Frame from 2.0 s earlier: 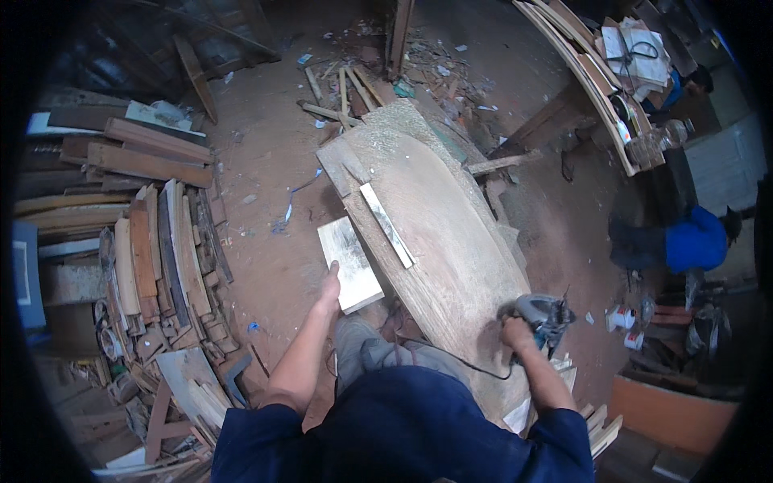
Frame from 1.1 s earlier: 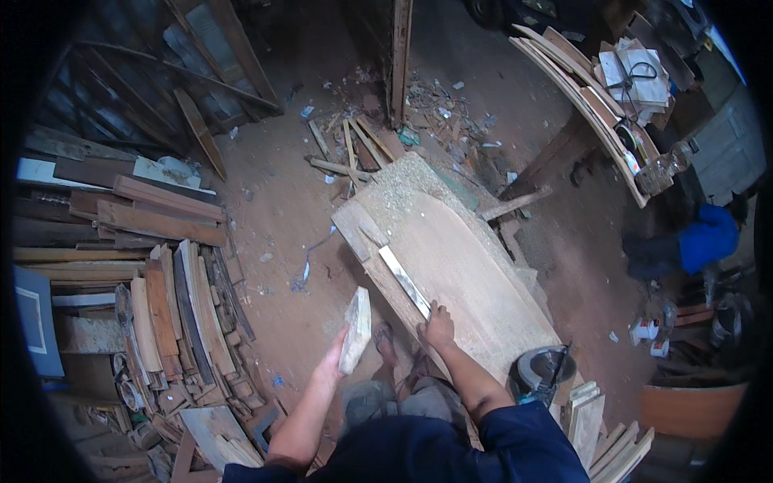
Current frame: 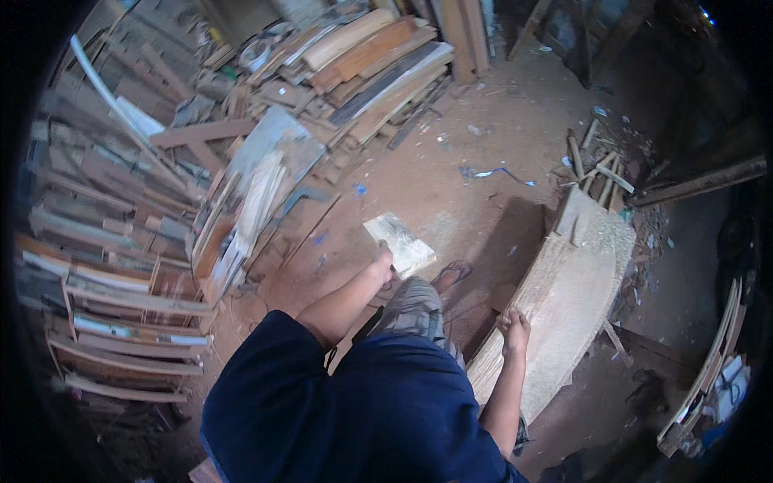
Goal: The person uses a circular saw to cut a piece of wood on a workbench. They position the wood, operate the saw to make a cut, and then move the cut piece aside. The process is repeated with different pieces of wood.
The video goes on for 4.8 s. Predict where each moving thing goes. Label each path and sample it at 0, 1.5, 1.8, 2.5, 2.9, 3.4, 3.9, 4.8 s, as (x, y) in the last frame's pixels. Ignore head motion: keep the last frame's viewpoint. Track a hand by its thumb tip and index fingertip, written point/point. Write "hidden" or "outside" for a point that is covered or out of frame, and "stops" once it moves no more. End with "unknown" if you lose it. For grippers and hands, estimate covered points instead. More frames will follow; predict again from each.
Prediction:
left hand: (380, 240)/(395, 244) (507, 443)/(510, 430) (524, 436)/(521, 426) (529, 437)/(526, 426) (532, 440)/(527, 426) (534, 440)/(525, 424) (518, 388)/(512, 376) (484, 334)/(477, 322)
right hand: (514, 309)/(510, 307) (497, 419)/(499, 411) (510, 419)/(508, 415) (513, 433)/(504, 430) (509, 430)/(514, 435) (514, 430)/(503, 431) (516, 428)/(501, 427) (508, 439)/(509, 428)

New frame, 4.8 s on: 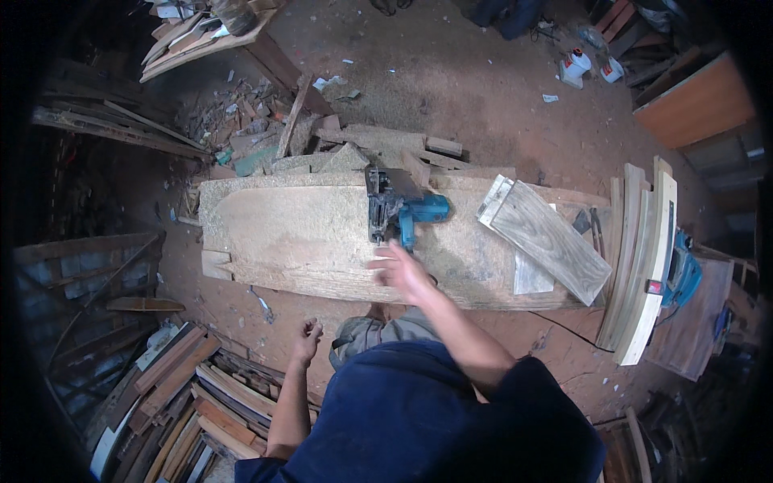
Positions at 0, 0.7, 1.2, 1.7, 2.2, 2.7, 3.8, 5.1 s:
teal circular saw: (401, 209) (401, 209) (401, 209) (401, 209) (401, 209) (401, 209) (401, 209) (371, 272)
grey wood-grained board: (551, 242) (532, 239) (281, 291) (244, 295) (253, 291) (279, 292) (274, 280) (276, 277)
left hand: (315, 323)/(316, 325) (326, 314)/(330, 308) (263, 306)/(279, 288) (246, 294)/(260, 277) (242, 290)/(239, 286) (281, 302)/(285, 296) (282, 290)/(279, 291) (310, 312)/(321, 310)
right hand: (397, 243)/(386, 247) (530, 277)/(555, 217) (318, 308)/(316, 269) (260, 337)/(249, 316) (287, 289)/(295, 284) (301, 283)/(303, 271) (322, 267)/(324, 258) (381, 284)/(385, 272)

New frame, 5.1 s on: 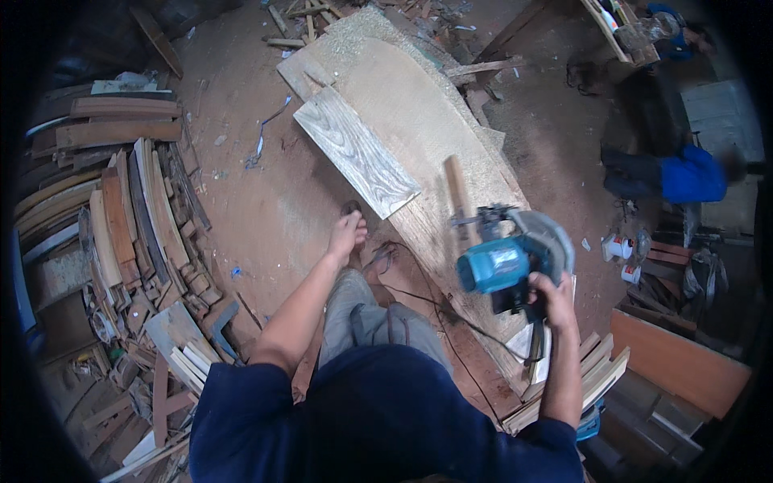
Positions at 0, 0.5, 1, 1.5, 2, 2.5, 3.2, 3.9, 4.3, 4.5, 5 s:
teal circular saw: (513, 256) (433, 282) (413, 253) (409, 243) (407, 240) (393, 227) (380, 206) (354, 179) (339, 164) (332, 158) (319, 141)
left hand: (355, 213)/(361, 219) (354, 183)/(359, 190) (372, 235)/(374, 240) (372, 226)/(370, 228) (370, 224)/(367, 228) (361, 212)/(351, 211) (358, 188)/(340, 160) (332, 163)/(318, 136) (319, 149)/(307, 121) (311, 143)/(301, 116) (300, 128)/(291, 115)
right hand: (533, 276)/(532, 269) (444, 316)/(444, 296) (417, 286)/(422, 267) (411, 272)/(417, 254) (409, 272)/(415, 256) (393, 261)/(402, 242) (368, 237)/(379, 220) (336, 200)/(348, 188) (319, 181)/(332, 171) (311, 172)/(324, 163) (294, 151)/(309, 144)

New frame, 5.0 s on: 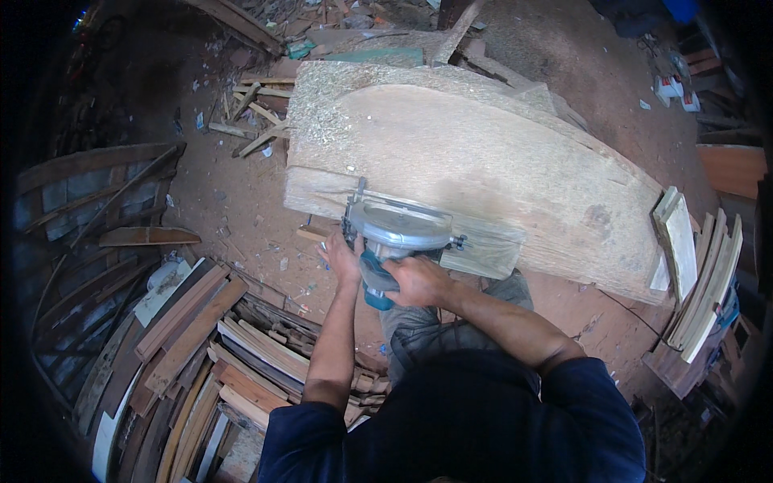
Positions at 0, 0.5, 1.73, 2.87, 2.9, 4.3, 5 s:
teal circular saw: (390, 239) (370, 234) (492, 291) (632, 201) (635, 203) (628, 204) (628, 204)
grey wood-grained board: (473, 245) (473, 245) (473, 245) (436, 229) (436, 232) (393, 352) (406, 356)
left hand: (360, 237)/(340, 230) (346, 232)/(328, 228) (369, 273)/(377, 271) (474, 249)/(478, 247) (471, 254)/(473, 252) (387, 358)/(405, 347) (403, 366)/(420, 348)
right hand: (390, 295)/(394, 272) (370, 289)/(373, 266) (527, 310)/(524, 276) (608, 234)/(605, 222) (603, 236)/(599, 222) (390, 303)/(385, 284) (482, 309)/(477, 301)

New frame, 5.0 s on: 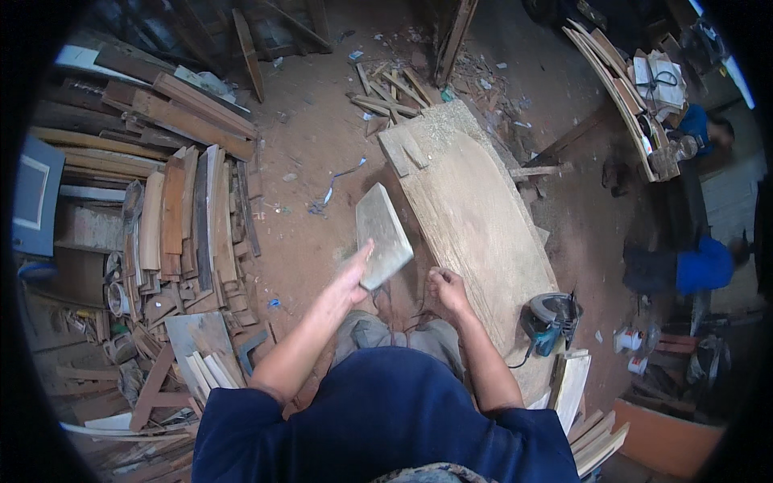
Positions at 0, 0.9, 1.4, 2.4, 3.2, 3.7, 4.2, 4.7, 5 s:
grey wood-grained board: (382, 237) (463, 325) (467, 342) (486, 335) (479, 298) (460, 290) (469, 279) (481, 276) (494, 289)
long pale plank: (603, 450) (603, 450) (603, 450) (601, 478) (645, 409) (528, 296) (527, 273) (552, 281) (564, 329)
left hand: (371, 241)/(385, 249) (447, 342)/(439, 334) (451, 346)/(437, 342) (456, 339)/(449, 335) (468, 308)/(463, 307) (463, 292)/(463, 300) (481, 285)/(486, 293) (495, 293)/(495, 290) (508, 314)/(507, 306)
right hand: (431, 273)/(428, 272) (493, 370)/(498, 354) (557, 441)/(560, 442) (563, 446)/(576, 460) (579, 415)/(590, 402) (472, 307)/(493, 303) (482, 304)/(490, 305) (487, 316)/(502, 303) (496, 341)/(511, 315)

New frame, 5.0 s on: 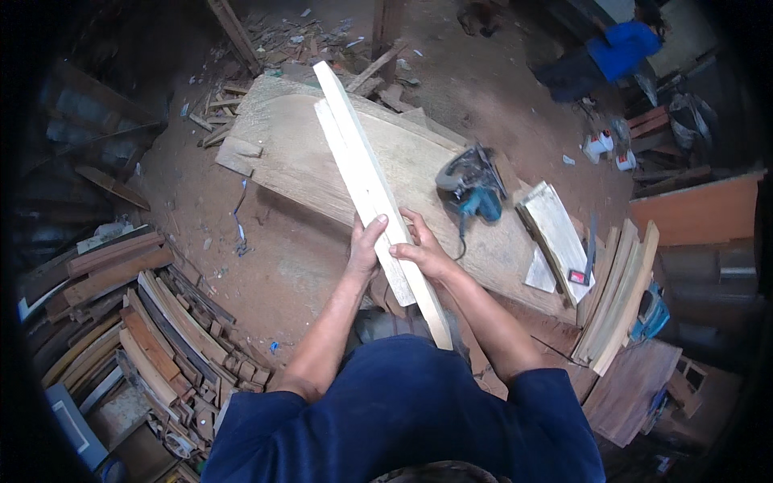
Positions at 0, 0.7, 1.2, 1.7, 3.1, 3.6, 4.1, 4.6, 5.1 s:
grey wood-grained board: (361, 203) (352, 314) (321, 351) (339, 390) (278, 443) (278, 443) (285, 434) (284, 436) (266, 454)
long pale plank: (382, 199) (629, 261) (629, 285) hidden hidden hidden hidden hidden hidden
left hand: (381, 217)/(387, 208) (339, 316)/(353, 304) (302, 370)/(325, 337) (338, 406)/(336, 390) (274, 445)/(276, 447) (273, 446)/(278, 446) (279, 443)/(288, 432) (285, 446)/(293, 434) (263, 459)/(269, 451)
right hand: (391, 251)/(402, 211) (607, 289)/(627, 272) (611, 286)/(623, 286) (559, 159)/(562, 147) (382, 394)/(383, 382) (299, 432)/(303, 414) (295, 432)/(306, 423) (293, 432)/(307, 429) (273, 455)/(286, 455)

